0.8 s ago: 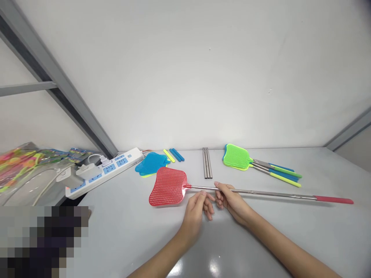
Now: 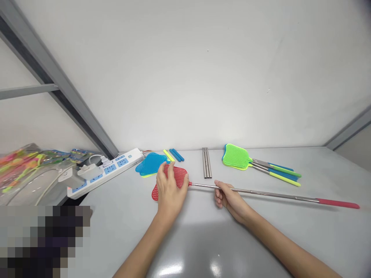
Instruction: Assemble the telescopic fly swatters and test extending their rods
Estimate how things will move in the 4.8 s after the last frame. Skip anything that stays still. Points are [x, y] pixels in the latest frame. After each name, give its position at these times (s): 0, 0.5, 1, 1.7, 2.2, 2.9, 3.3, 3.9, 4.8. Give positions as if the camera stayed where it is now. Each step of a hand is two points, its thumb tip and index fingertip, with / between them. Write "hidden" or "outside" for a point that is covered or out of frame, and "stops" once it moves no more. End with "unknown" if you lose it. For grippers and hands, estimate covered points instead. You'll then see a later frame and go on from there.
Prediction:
red telescopic fly swatter: [243, 191] [246, 191] [247, 199] [247, 200] [247, 200] [248, 202] [250, 202] [253, 201] [252, 198]
left hand: [186, 175]/[176, 162] [179, 173]/[167, 168] [177, 174]/[167, 172] [179, 177]/[168, 173] [182, 178]/[170, 173] [185, 179]/[168, 172] [188, 181]/[171, 172] unknown
right hand: [216, 181]/[219, 196] [216, 184]/[216, 200] [213, 187]/[210, 213] [211, 188]/[211, 214] [211, 189]/[210, 216] [210, 189]/[208, 218] [211, 190]/[208, 219] [210, 189]/[208, 219] [211, 188]/[208, 211]

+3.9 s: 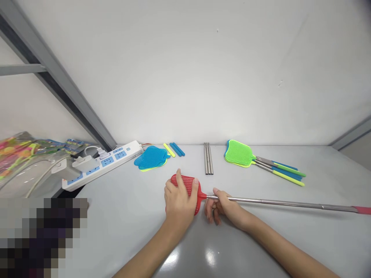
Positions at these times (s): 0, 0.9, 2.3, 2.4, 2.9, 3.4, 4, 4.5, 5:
red telescopic fly swatter: [258, 201] [257, 197] [248, 177] [249, 176] [259, 176] [251, 182] stops
right hand: [213, 187]/[209, 217] [213, 185]/[210, 208] [240, 168]/[244, 185] [245, 166]/[248, 183] [259, 165]/[259, 182] [253, 172]/[253, 186] [251, 174]/[251, 187] stops

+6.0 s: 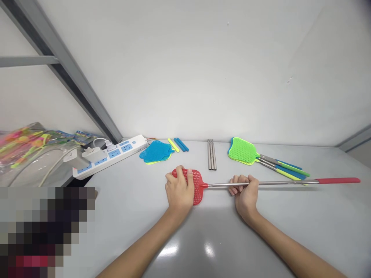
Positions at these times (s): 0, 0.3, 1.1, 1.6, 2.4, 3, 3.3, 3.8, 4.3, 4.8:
red telescopic fly swatter: [256, 183] [258, 184] [260, 182] [257, 178] [259, 176] [259, 172] stops
left hand: [188, 171]/[183, 170] [188, 171]/[184, 170] [191, 171]/[186, 168] [203, 178]/[201, 167] [212, 187]/[213, 175] [212, 194]/[214, 173] [214, 195]/[214, 173] [213, 193]/[214, 176] [218, 196]/[215, 177] [217, 193]/[215, 175]
right hand: [246, 175]/[246, 189] [245, 176]/[244, 190] [243, 174]/[240, 186] [242, 172]/[241, 185] [242, 171]/[242, 182] [244, 168]/[245, 179] stops

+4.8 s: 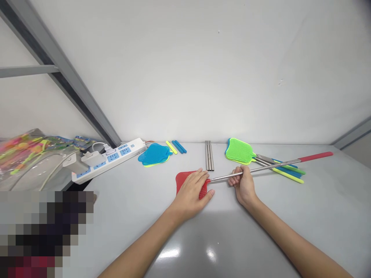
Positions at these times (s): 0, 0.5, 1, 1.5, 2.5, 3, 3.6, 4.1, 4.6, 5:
red telescopic fly swatter: [253, 171] [248, 171] [238, 171] [241, 175] [236, 179] [233, 180] [230, 182] [230, 181] [233, 180] [227, 177]
left hand: [214, 193]/[212, 176] [210, 187]/[212, 187] [209, 187]/[206, 194] [210, 191]/[205, 204] [208, 192]/[204, 206] [206, 191]/[203, 204] [206, 190]/[202, 203] [205, 190]/[202, 203] [206, 189]/[203, 199] [205, 183]/[201, 186]
right hand: [239, 167]/[241, 177] [237, 166]/[237, 179] [246, 157]/[248, 162] [253, 156]/[259, 169] [250, 161]/[254, 175] [245, 163]/[249, 177] [236, 167]/[241, 180] [233, 169]/[238, 182] [232, 168]/[235, 178] [231, 167]/[230, 167]

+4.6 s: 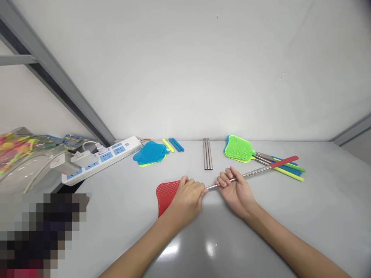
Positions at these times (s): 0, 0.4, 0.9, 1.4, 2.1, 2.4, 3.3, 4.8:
red telescopic fly swatter: [232, 180] [226, 178] [226, 176] [229, 180] [232, 178] [232, 178] [237, 183] [236, 188]
left hand: [205, 190]/[201, 201] [203, 184]/[199, 186] [200, 181]/[197, 184] [202, 182]/[199, 184] [201, 184]/[200, 185] [199, 184]/[198, 187] [201, 193]/[199, 202] [209, 199]/[205, 210]
right hand: [231, 168]/[234, 178] [230, 167]/[229, 167] [229, 167]/[223, 176] [226, 171]/[226, 188] [229, 170]/[232, 185] [229, 169]/[234, 185] [223, 178]/[229, 201] [216, 181]/[211, 212]

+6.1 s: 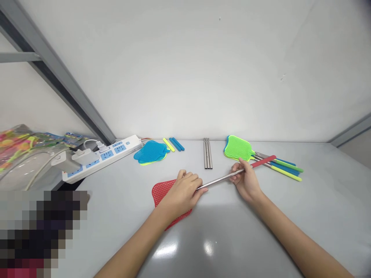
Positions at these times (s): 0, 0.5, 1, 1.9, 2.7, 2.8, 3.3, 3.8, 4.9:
red telescopic fly swatter: [218, 180] [214, 176] [213, 173] [213, 172] stops
left hand: [206, 188]/[199, 194] [200, 181]/[198, 185] [196, 178]/[198, 180] [195, 178]/[200, 177] [193, 176]/[199, 175] [192, 175]/[199, 175] [189, 176]/[199, 174] [191, 175]/[199, 174] [198, 177]/[199, 175]
right hand: [240, 159]/[237, 170] [251, 157]/[250, 163] [247, 158]/[246, 164] [247, 158]/[247, 163] [247, 158]/[247, 163] [247, 158]/[247, 163] [246, 159]/[246, 163] [246, 158]/[246, 163] [239, 160]/[232, 165]

